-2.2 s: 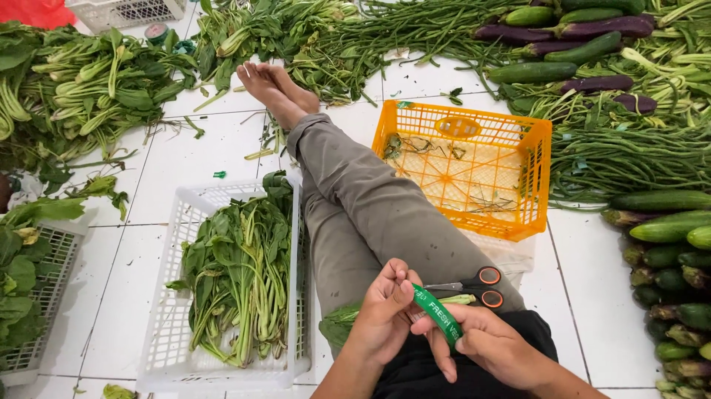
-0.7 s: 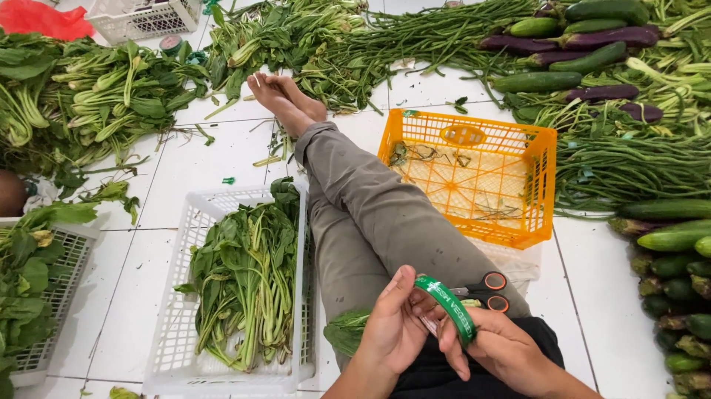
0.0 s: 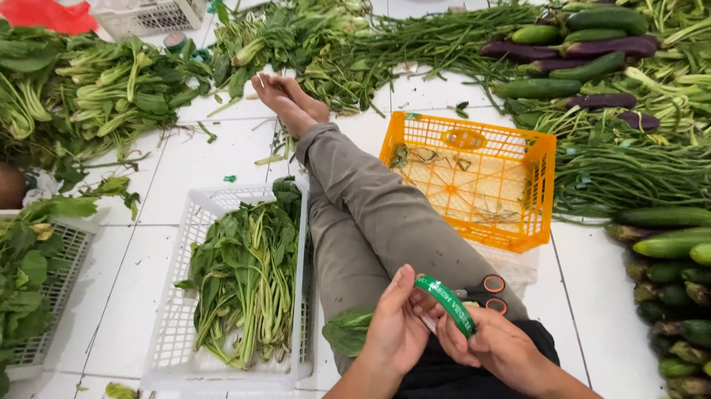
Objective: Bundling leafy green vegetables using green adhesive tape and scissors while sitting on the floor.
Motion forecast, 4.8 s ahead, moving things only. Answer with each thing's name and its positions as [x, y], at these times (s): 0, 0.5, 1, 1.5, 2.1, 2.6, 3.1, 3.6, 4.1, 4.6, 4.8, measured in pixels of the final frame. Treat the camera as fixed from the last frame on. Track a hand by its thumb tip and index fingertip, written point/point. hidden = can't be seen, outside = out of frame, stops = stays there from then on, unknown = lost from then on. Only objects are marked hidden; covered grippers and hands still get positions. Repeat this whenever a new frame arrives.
green printed tape roll: [443, 305] [439, 301] [433, 310] [426, 316] [420, 314] [431, 323] [430, 321] [429, 323] [427, 329] [428, 337] [425, 338]
left hand: [407, 272]/[411, 285] [392, 265]/[408, 291] [432, 296]/[436, 288] [410, 272]/[409, 287] [392, 273]/[401, 289] [432, 301]/[428, 301] [410, 280]/[425, 299] [411, 279]/[424, 305] [411, 301]/[422, 296] [429, 315]/[419, 324] [426, 314]/[418, 322]
right hand: [472, 344]/[465, 350] [460, 338]/[440, 333] [456, 341]/[429, 343] [451, 349]/[415, 333] [451, 346]/[417, 332] [456, 348]/[444, 365] [457, 353]/[423, 346] [458, 355]/[421, 337] [447, 352]/[430, 362] [456, 358]/[442, 377] [452, 360]/[437, 376]

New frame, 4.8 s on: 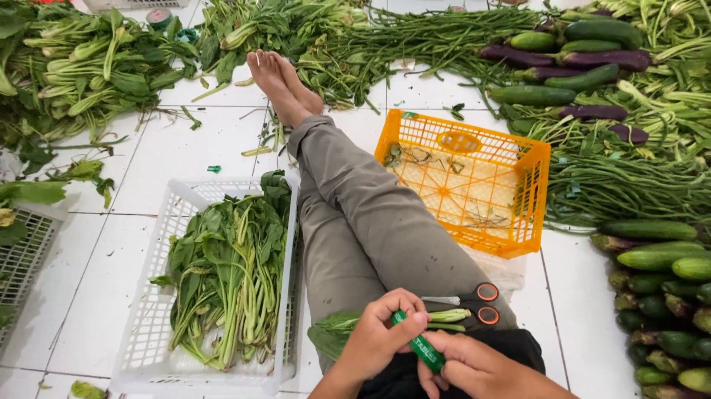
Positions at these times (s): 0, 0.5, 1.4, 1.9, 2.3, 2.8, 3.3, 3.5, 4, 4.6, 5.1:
green printed tape roll: [418, 341] [421, 331] [428, 316] [441, 337] [432, 336] [425, 335] [418, 330] [421, 325] [424, 314] [434, 305] [425, 302]
left hand: [419, 317]/[410, 324] [408, 299]/[415, 308] [430, 316]/[429, 300] [447, 350]/[448, 327] [437, 341]/[433, 330] [426, 331]/[424, 323] [414, 324]/[414, 318] [418, 321]/[418, 316] [417, 312]/[419, 299] [396, 279]/[416, 282] [382, 271]/[410, 279]
right hand: [444, 366]/[428, 381] [452, 360]/[420, 362] [453, 331]/[431, 342] [458, 351]/[449, 366] [449, 346]/[443, 368] [437, 342]/[428, 359] [443, 342]/[426, 355] [445, 338]/[427, 351] [447, 326]/[427, 338] [472, 340]/[428, 320] [457, 339]/[417, 324]

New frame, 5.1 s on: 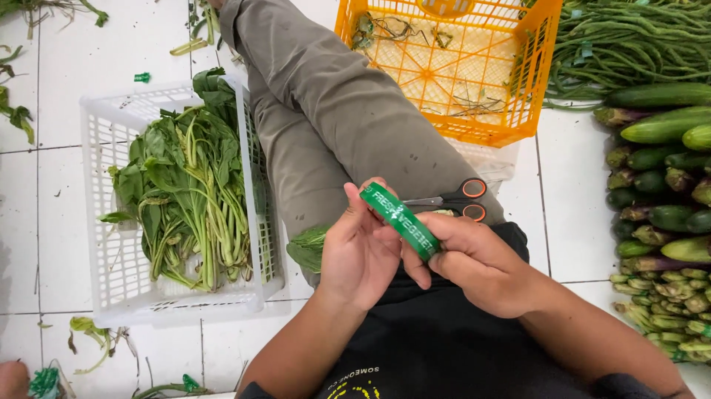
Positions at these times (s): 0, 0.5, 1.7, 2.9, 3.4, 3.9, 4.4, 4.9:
green printed tape roll: [399, 221] [399, 223] [407, 231] [396, 250] [399, 245] stops
left hand: [345, 184]/[381, 190] [343, 184]/[377, 191] [395, 241]/[405, 188] [361, 217]/[377, 221] [361, 215]/[381, 217] [347, 212]/[386, 207] [359, 221]/[386, 214] [359, 220]/[383, 214]
right hand: [436, 264]/[387, 252] [430, 265]/[401, 275] [433, 265]/[407, 273] [425, 278]/[406, 266] [424, 272]/[407, 257] [426, 272]/[408, 251] [428, 272]/[408, 249] [421, 278]/[412, 256]

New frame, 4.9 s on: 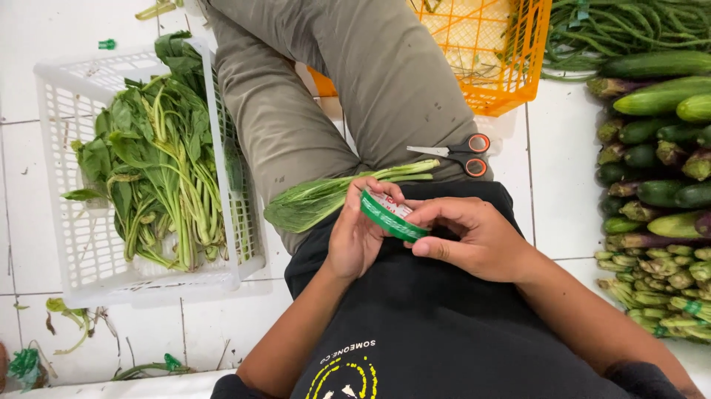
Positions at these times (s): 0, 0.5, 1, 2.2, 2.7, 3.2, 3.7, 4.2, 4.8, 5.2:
green printed tape roll: [393, 215] [382, 220] [409, 224] [389, 223] [391, 218] [393, 220] [390, 216] stops
left hand: [350, 195]/[375, 188] [343, 191]/[373, 184] [391, 227]/[400, 202] [380, 216]/[385, 193] [379, 212]/[385, 193] [382, 211]/[386, 195] [375, 205]/[383, 194] [377, 204]/[385, 194] [378, 203]/[385, 193] [382, 208]/[387, 196]
right hand: [415, 248]/[405, 226] [410, 253]/[399, 246] [407, 237]/[399, 243] [420, 247]/[389, 250] [419, 241]/[390, 239] [425, 240]/[392, 236] [417, 238]/[386, 235] [415, 237]/[386, 232] [418, 232]/[389, 229] [419, 228]/[394, 232]

